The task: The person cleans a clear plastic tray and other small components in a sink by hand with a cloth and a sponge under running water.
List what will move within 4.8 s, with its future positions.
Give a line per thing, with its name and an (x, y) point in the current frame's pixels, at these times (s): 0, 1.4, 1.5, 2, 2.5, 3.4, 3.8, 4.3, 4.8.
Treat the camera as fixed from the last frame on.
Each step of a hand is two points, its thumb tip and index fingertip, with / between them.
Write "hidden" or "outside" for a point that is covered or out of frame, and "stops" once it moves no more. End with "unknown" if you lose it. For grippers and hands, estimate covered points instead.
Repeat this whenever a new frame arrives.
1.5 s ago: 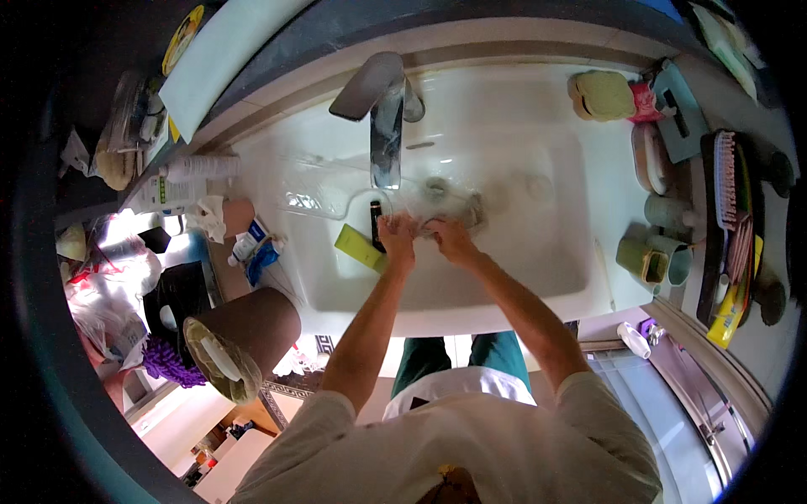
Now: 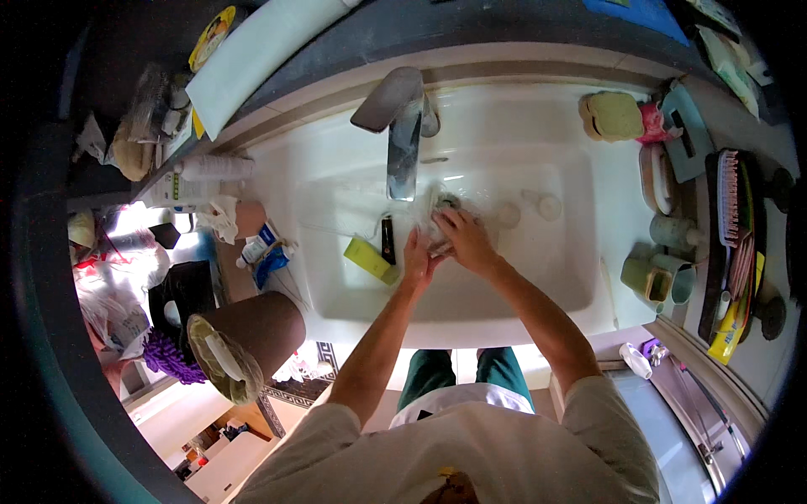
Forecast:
clear plastic tray: (422, 227) (409, 231) (420, 249) (424, 255) (418, 232) (416, 277) stops
clear plastic suction cup: (546, 205) (546, 205) (546, 205) (550, 204) (521, 238) (438, 289) (455, 299) (443, 295) (438, 301)
gray cloth: (445, 217) (477, 230) (517, 246) (524, 279) stops
left hand: (428, 225)/(427, 217) (423, 258)/(420, 237) (423, 262)/(422, 240) (429, 273)/(432, 247) (444, 253)/(442, 245) (442, 305)/(432, 262) (430, 291)/(426, 249) (411, 270)/(416, 249) (388, 289)/(392, 295)
right hand: (454, 229)/(451, 211) (505, 225)/(507, 225) (515, 248)/(518, 250) (544, 210)/(545, 190) (549, 225)/(517, 222) (457, 299)/(448, 257) (464, 295)/(461, 255) (451, 299)/(461, 260) (425, 296)/(463, 252)

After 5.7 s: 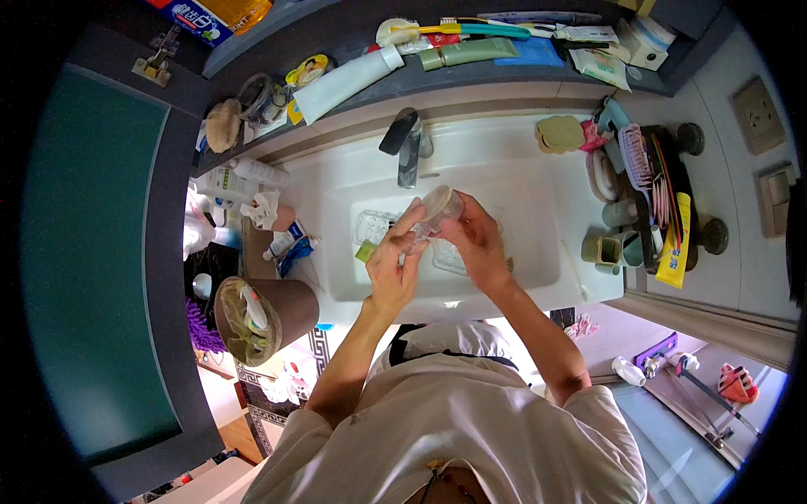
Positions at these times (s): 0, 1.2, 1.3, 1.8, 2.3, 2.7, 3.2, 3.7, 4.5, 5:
clear plastic tray: (414, 241) (414, 241) (414, 241) (414, 241) (414, 241) (424, 223) (350, 227) (269, 285) (298, 231) (319, 236)
clear plastic suction cup: (439, 208) (423, 226) (421, 223) (426, 238) (523, 268) (502, 258) (507, 236) (520, 206) (527, 184) (499, 172)
left hand: (422, 235)/(410, 239) (435, 234)/(421, 205) (424, 228)/(420, 199) (394, 212)/(437, 204) (424, 239)/(419, 247) (411, 224)/(420, 230) (392, 220)/(394, 216) (390, 196)/(390, 194) (402, 159)/(397, 175) (384, 150)/(394, 153)
right hand: (444, 218)/(440, 199) (422, 213)/(428, 220) (422, 212)/(430, 214) (432, 251)/(434, 221) (522, 255)/(522, 248) (497, 249)/(499, 245) (511, 202)/(492, 217) (525, 174)/(507, 187) (577, 199)/(501, 179) (537, 186)/(475, 161)

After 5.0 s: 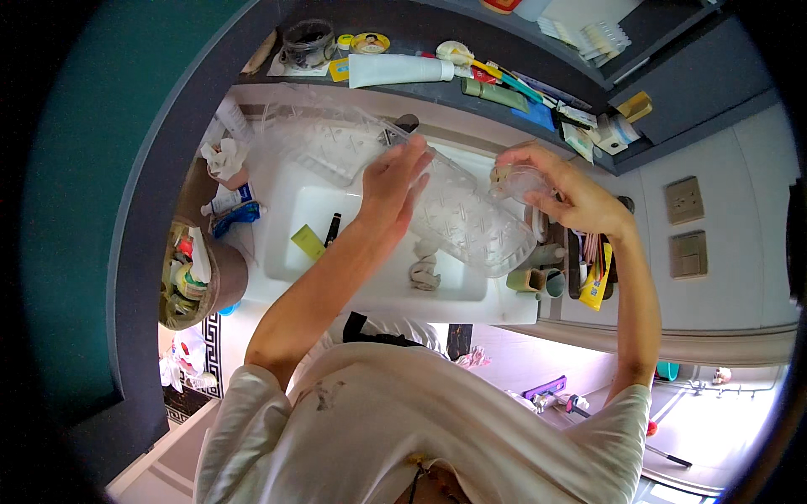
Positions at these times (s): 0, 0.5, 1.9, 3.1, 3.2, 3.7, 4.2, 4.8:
clear plastic tray: (401, 176) (403, 174) (395, 168) (385, 170) (389, 170) (418, 188) (392, 179) (365, 183)
clear plastic suction cup: (518, 184) (513, 176) (513, 164) (509, 160) (508, 172) (521, 209) (539, 228) (518, 243)
left hand: (421, 138)/(416, 145) (422, 134)/(419, 146) (412, 123)/(409, 138) (403, 135)/(391, 140) (403, 136)/(394, 142) (459, 218)/(438, 201) (469, 203)/(446, 193) (475, 210)/(457, 198)
right hand: (537, 202)/(508, 171) (519, 186)/(506, 154) (514, 172)/(509, 145) (506, 164)/(513, 146) (503, 173)/(510, 159) (518, 209)/(530, 195) (534, 234)/(548, 222) (517, 258)/(526, 229)

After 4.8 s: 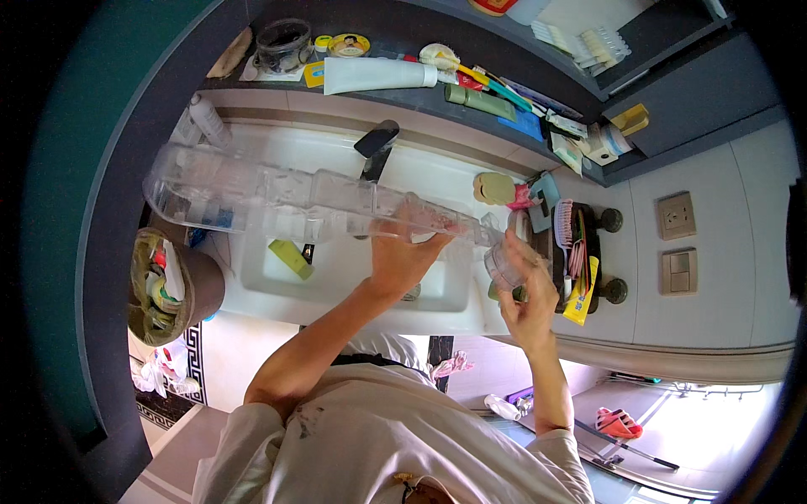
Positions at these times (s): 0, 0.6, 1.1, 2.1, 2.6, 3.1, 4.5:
clear plastic tray: (334, 205) (350, 214) (359, 213) (290, 233) (324, 205) (352, 186) (348, 174)
clear plastic suction cup: (502, 262) (474, 271) (446, 263) (373, 284) (379, 282) (393, 281) (378, 273)
clear plastic suction cup: hidden hidden hidden (400, 263) (432, 236) (468, 230) (425, 224)
left hand: (457, 226)/(438, 212) (438, 221)/(424, 219) (417, 229)/(403, 221) (309, 240)/(315, 226) (353, 225)/(346, 210) (378, 198)/(371, 194) (380, 191)/(369, 190)
right hand: (501, 277)/(510, 247) (480, 290)/(487, 267) (456, 281)/(458, 253) (405, 252)/(411, 251) (454, 222)/(441, 213) (483, 210)/(454, 197) (447, 199)/(427, 180)

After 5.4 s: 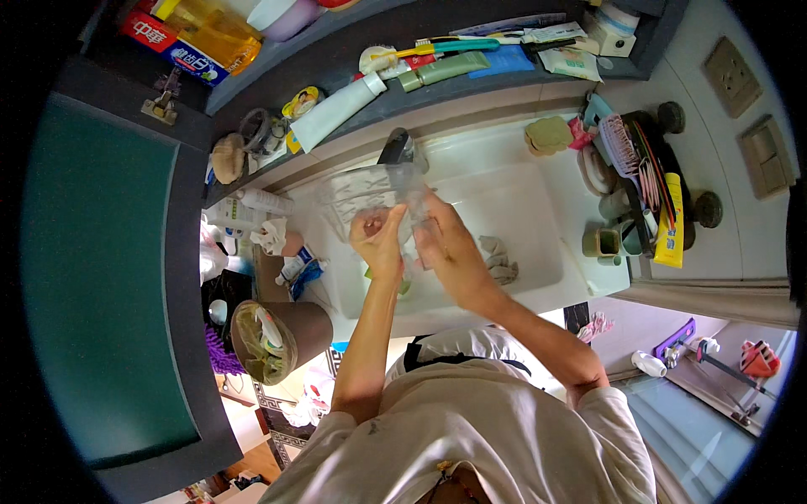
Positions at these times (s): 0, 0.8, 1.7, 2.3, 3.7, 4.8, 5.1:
clear plastic tray: (375, 208) (414, 206) (356, 202) (371, 243) (439, 264) (446, 258) (446, 257)
clear plastic suction cup: (424, 239) (456, 244) (447, 222) (429, 223) (459, 290) (441, 291) (429, 287)
left hand: (402, 204)/(386, 211) (421, 203)/(404, 203) (380, 194)/(368, 203) (353, 271)/(329, 254) (428, 287)/(423, 278) (422, 285)/(418, 260) (415, 282)/(412, 259)
right hand: (420, 229)/(429, 192) (446, 232)/(446, 229) (429, 218)/(436, 189) (424, 225)/(424, 205) (457, 277)/(444, 262) (440, 303)/(434, 265) (433, 299)/(427, 263)

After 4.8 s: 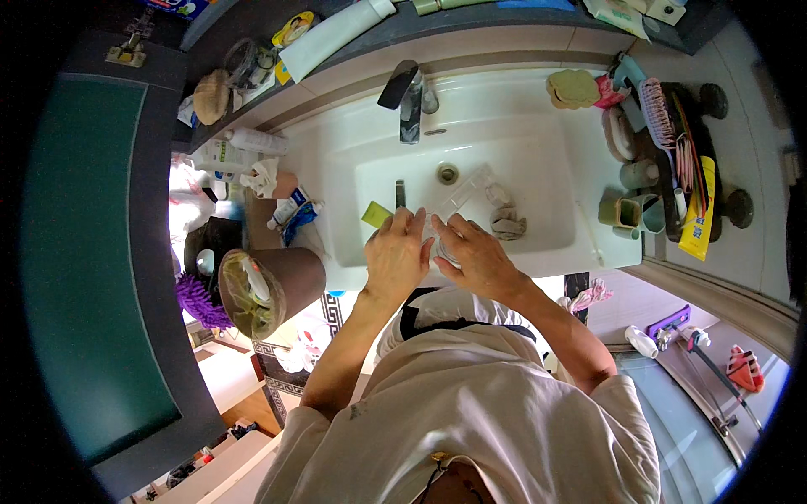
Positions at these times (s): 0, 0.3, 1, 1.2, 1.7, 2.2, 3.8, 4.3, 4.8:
clear plastic tray: (454, 208) (453, 207) (458, 218) (450, 216) (440, 212) (412, 104) (428, 92) (419, 93) (413, 87)
clear plastic suction cup: hidden hidden hidden hidden (516, 179) (488, 55) (512, 61) hidden hidden
clear plastic suction cup: (445, 244) (432, 239) (432, 237) (422, 236) (357, 221) (327, 101) (332, 103) hidden hidden
left hand: (425, 236)/(421, 208) (417, 232)/(415, 206) (400, 222)/(415, 205) (379, 222)/(395, 204) (357, 223)/(367, 202) (332, 114)/(327, 115) (335, 91)/(339, 100) stops
right hand: (444, 258)/(440, 214) (436, 253)/(432, 212) (441, 258)/(440, 211) (483, 229)/(494, 180) (528, 173)/(528, 147) (517, 62)/(514, 60) (519, 53)/(517, 50) (470, 52)/(490, 59) (472, 33)/(472, 35)

